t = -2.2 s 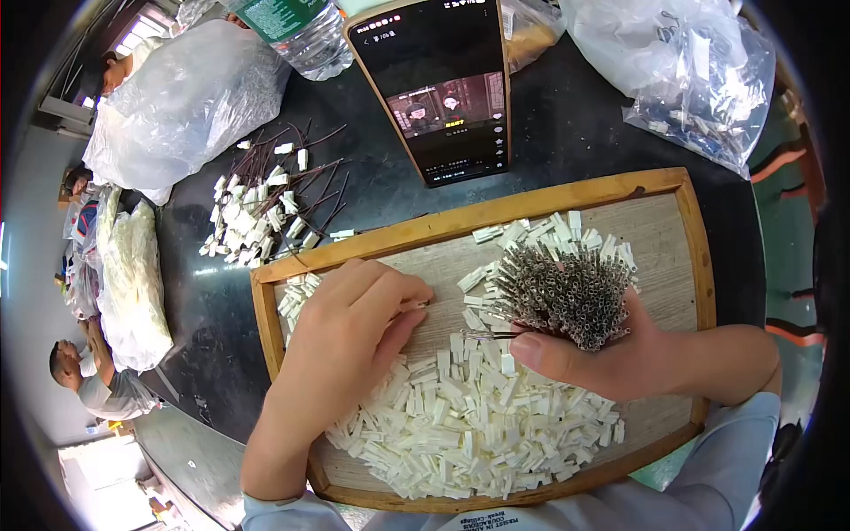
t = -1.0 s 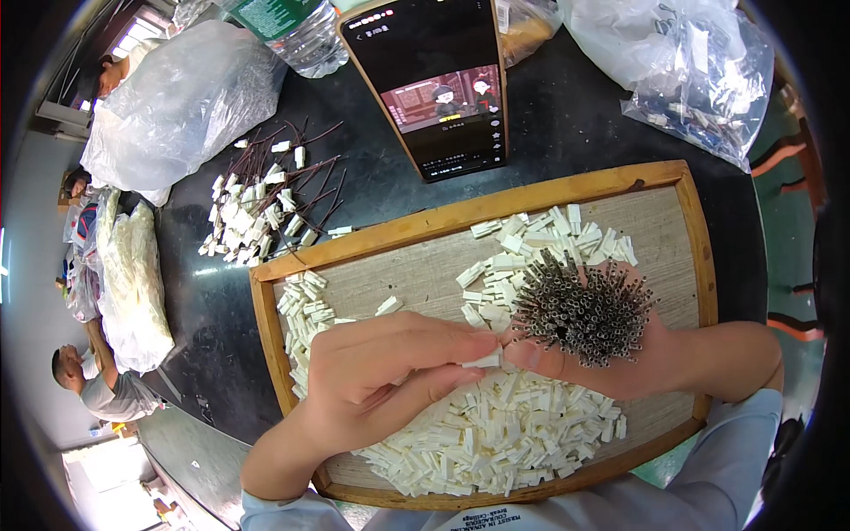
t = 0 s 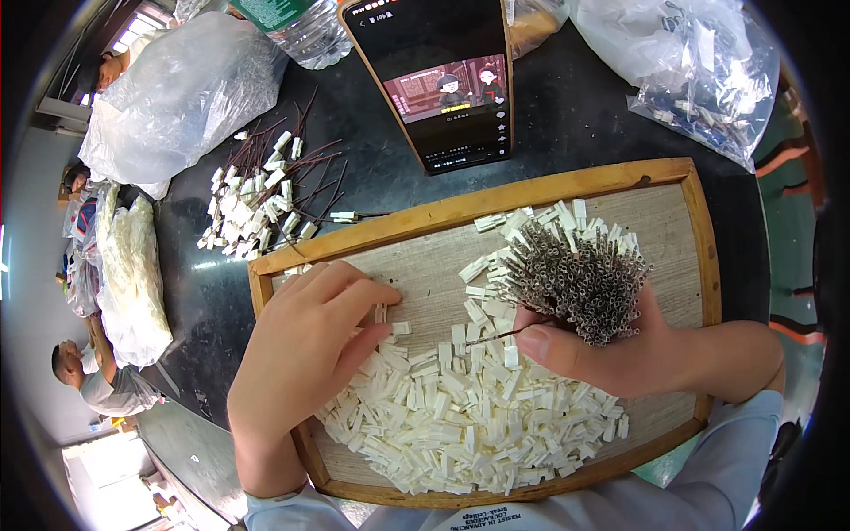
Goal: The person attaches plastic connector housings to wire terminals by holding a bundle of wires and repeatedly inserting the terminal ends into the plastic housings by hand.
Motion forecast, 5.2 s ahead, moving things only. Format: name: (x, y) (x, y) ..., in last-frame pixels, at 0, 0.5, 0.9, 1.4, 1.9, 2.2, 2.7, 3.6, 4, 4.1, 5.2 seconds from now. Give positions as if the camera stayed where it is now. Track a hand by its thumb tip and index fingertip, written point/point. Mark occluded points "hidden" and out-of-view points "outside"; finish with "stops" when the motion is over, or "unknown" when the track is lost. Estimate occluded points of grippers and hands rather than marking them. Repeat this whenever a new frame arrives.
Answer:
bundle of brown wires with metal terminals: (576, 283) (576, 287) (591, 294) (574, 287) (571, 294) (568, 288) (553, 320) (557, 273) (563, 279) (566, 279) (580, 276)
white plastic connector housing: (380, 315) (411, 329) (450, 347) (277, 199) hidden hidden hidden hidden hidden hidden hidden
white plastic connector housing: hidden (400, 313) (400, 313) (400, 313) (432, 320) (440, 347) (473, 358) hidden hidden hidden hidden
white plastic connector housing: hidden hidden hidden hidden hidden hidden hidden (424, 261) (423, 305) (429, 313) (453, 341)
left hand: (374, 315)/(378, 303) (375, 302)/(381, 281) (429, 365)/(445, 324) (290, 249)/(272, 214) (422, 339)/(422, 300) (431, 368)/(440, 328) (466, 376)/(476, 352) (410, 308)/(428, 282) (423, 308)/(438, 267) (435, 332)/(434, 289) (441, 362)/(452, 324)
right hand: (526, 350)/(520, 332) (528, 353)/(517, 328) (524, 360)/(508, 325) (519, 353)/(512, 329) (519, 351)/(504, 322) (520, 354)/(512, 327) (528, 364)/(515, 317) (521, 329)/(504, 305) (521, 339)/(508, 311) (521, 345)/(509, 313) (530, 342)/(527, 322)

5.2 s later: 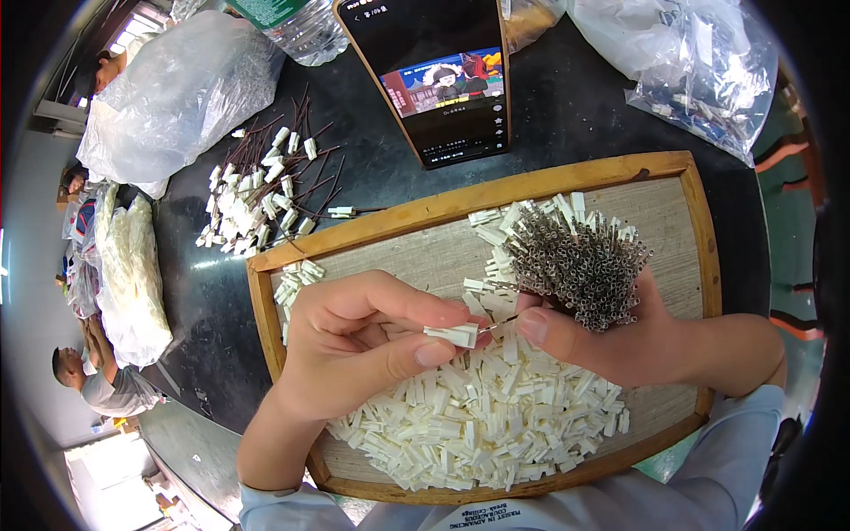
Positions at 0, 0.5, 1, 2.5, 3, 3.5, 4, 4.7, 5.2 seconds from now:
bundle of brown wires with metal terminals: (579, 268) (566, 267) (569, 257) (569, 256) (581, 260) (556, 298) (539, 335) (590, 231) (571, 245)
white plastic connector housing: (452, 335) (422, 298) hidden hidden hidden hidden hidden hidden hidden
white plastic connector housing: hidden hidden hidden (456, 304) (456, 321) (484, 348) hidden hidden hidden
left hand: (439, 356)/(450, 318) (398, 305)/(400, 274) (446, 339)/(465, 301) (451, 322)/(454, 300) (451, 339)/(460, 304) (474, 368)/(482, 334) (456, 364)/(463, 340) (392, 331)/(399, 264) (460, 359)/(468, 333)
right hand: (529, 335)/(526, 315) (519, 332)/(514, 318) (526, 310)/(515, 299) (526, 310)/(517, 304) (530, 324)/(524, 300) (523, 350)/(511, 311) (523, 370)/(517, 341) (539, 281)/(543, 284) (527, 302)/(527, 292)

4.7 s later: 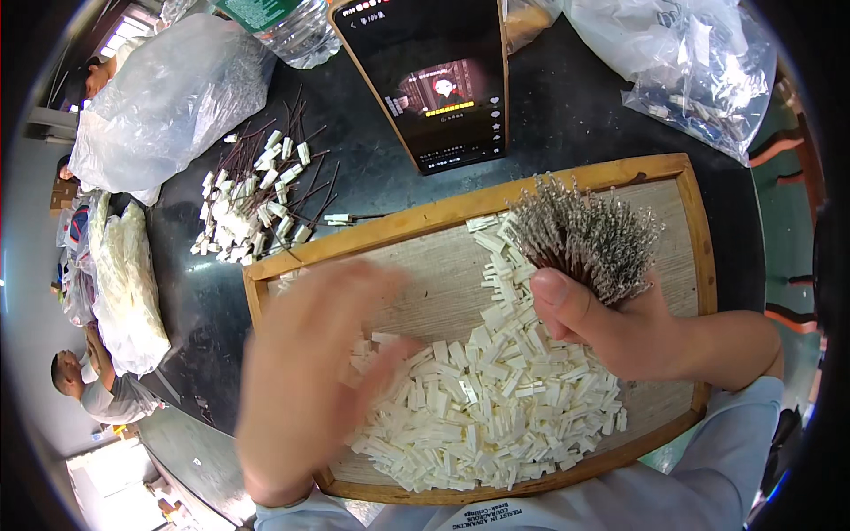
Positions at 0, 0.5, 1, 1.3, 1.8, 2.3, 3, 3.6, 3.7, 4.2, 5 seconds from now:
bundle of brown wires with metal terminals: (587, 244) (567, 259) (570, 261) (572, 258) (575, 268) (564, 280) (565, 271) (569, 283) (562, 300) (600, 256) (579, 292)
white plastic connector housing: hidden hidden (427, 290) (444, 300) (436, 329) (472, 344) (290, 199) stops
white plastic connector housing: hidden hidden (453, 312) (453, 312) hidden hidden (438, 310) (479, 351) hidden hidden hidden
white plastic connector housing: hidden hidden hidden hidden hidden hidden hidden hidden hidden (417, 336) (437, 336)
left hand: (388, 346)/(392, 281) (457, 370)/(464, 345) (411, 312)/(422, 287) (431, 318)/(443, 288) (418, 348)/(401, 317) (434, 363)/(440, 352) (431, 323)/(438, 289) (457, 362)/(474, 334) (461, 372)/(483, 348) (326, 305)/(336, 263) (425, 352)/(414, 314)
right hand: (535, 296)/(539, 298) (524, 318)/(523, 306) (526, 322)/(523, 311) (526, 324)/(524, 308) (526, 340)/(522, 316) (520, 349)/(503, 329) (525, 329)/(519, 316) (527, 352)/(513, 326) (524, 365)/(506, 330) (548, 311)/(527, 338) (520, 349)/(511, 331)

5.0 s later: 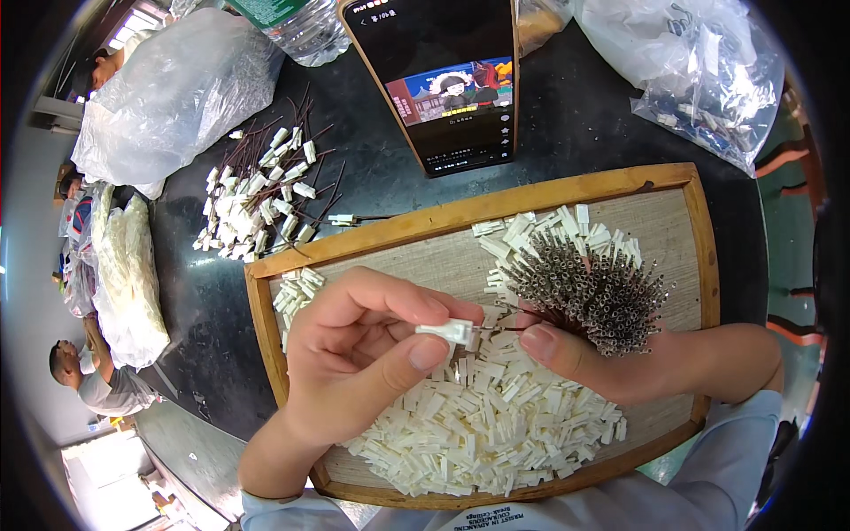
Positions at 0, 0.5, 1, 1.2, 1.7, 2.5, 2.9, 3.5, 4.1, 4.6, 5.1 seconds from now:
bundle of brown wires with metal terminals: (587, 295) (580, 304) (582, 287) (585, 286) (595, 299) (577, 280) (578, 277) (576, 290) (575, 287) (581, 279) (584, 306)
white plastic connector housing: (446, 333) (458, 340) (321, 166) stops
white plastic connector housing: hidden hidden hidden hidden hidden hidden (425, 311) (455, 330) (276, 212) hidden hidden
left hand: (434, 349)/(424, 309) (428, 355)/(426, 327) (463, 348)/(469, 325) (439, 323)/(452, 295) (453, 366)/(451, 344) (405, 351)/(418, 329) (411, 326)/(421, 304) (435, 343)/(430, 305) (280, 244)/(257, 211) (405, 335)/(421, 311) (394, 332)/(398, 304)
right hand: (528, 350)/(519, 331) (522, 363)/(509, 339) (531, 342)/(515, 310) (532, 347)/(517, 317) (528, 363)/(519, 332) (526, 338)/(528, 314) (529, 332)/(528, 325) (531, 351)/(520, 325) (522, 348)/(510, 310) (531, 339)/(521, 308) (525, 362)/(511, 324)

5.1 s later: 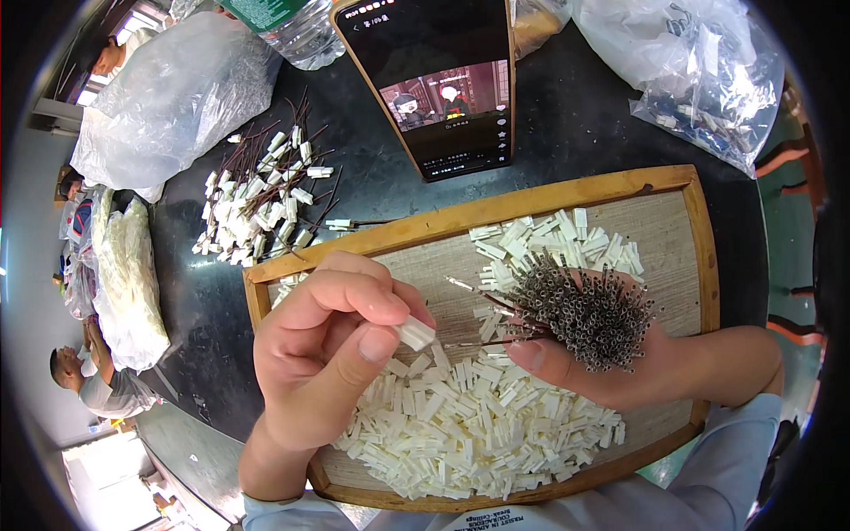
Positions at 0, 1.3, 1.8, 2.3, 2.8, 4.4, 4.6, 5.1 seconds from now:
bundle of brown wires with metal terminals: (582, 312) (585, 285) (583, 285) (580, 284) (587, 294) (581, 300) (585, 302) (603, 276)
left hand: (390, 339)/(395, 311) (297, 253)/(293, 218) (434, 366)/(451, 346) (427, 384)/(443, 367) (423, 344)/(437, 321) (359, 289)/(348, 244) (450, 362)/(467, 333) (458, 358)/(467, 333)
right hand: (522, 368)/(508, 330) (523, 335)/(509, 312) (522, 328)/(515, 327) (523, 329)/(517, 324) (525, 347)/(507, 318) (520, 344)/(502, 324) (519, 351)/(507, 340) (535, 315)/(519, 314)

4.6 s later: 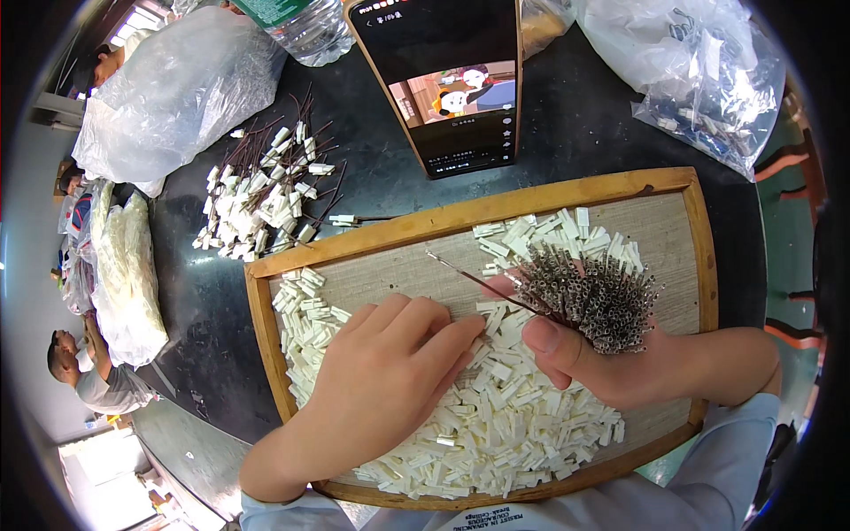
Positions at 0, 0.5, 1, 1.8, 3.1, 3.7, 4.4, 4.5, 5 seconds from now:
bundle of brown wires with metal terminals: (587, 299) (604, 274) (604, 288) (594, 303) (577, 277) (580, 283) (583, 286) stops
white plastic connector housing: hidden (481, 342) (411, 300) (427, 313) hidden hidden hidden hidden hidden
white plastic connector housing: hidden hidden hidden hidden hidden (436, 304) (456, 325) (450, 320) (453, 330)
left hand: (453, 358)/(470, 329) (461, 355)/(470, 329) (417, 321)/(415, 279) (395, 319)/(405, 285) (452, 346)/(474, 306) (421, 319)/(432, 281) (440, 337)/(446, 308) (434, 335)/(441, 305) (433, 342)/(441, 309)
right hand: (522, 346)/(510, 336) (538, 311)/(522, 310) (531, 334)/(528, 318) (524, 350)/(515, 327) (532, 323)/(509, 309) (530, 342)/(512, 313) (529, 347)/(519, 325) stops

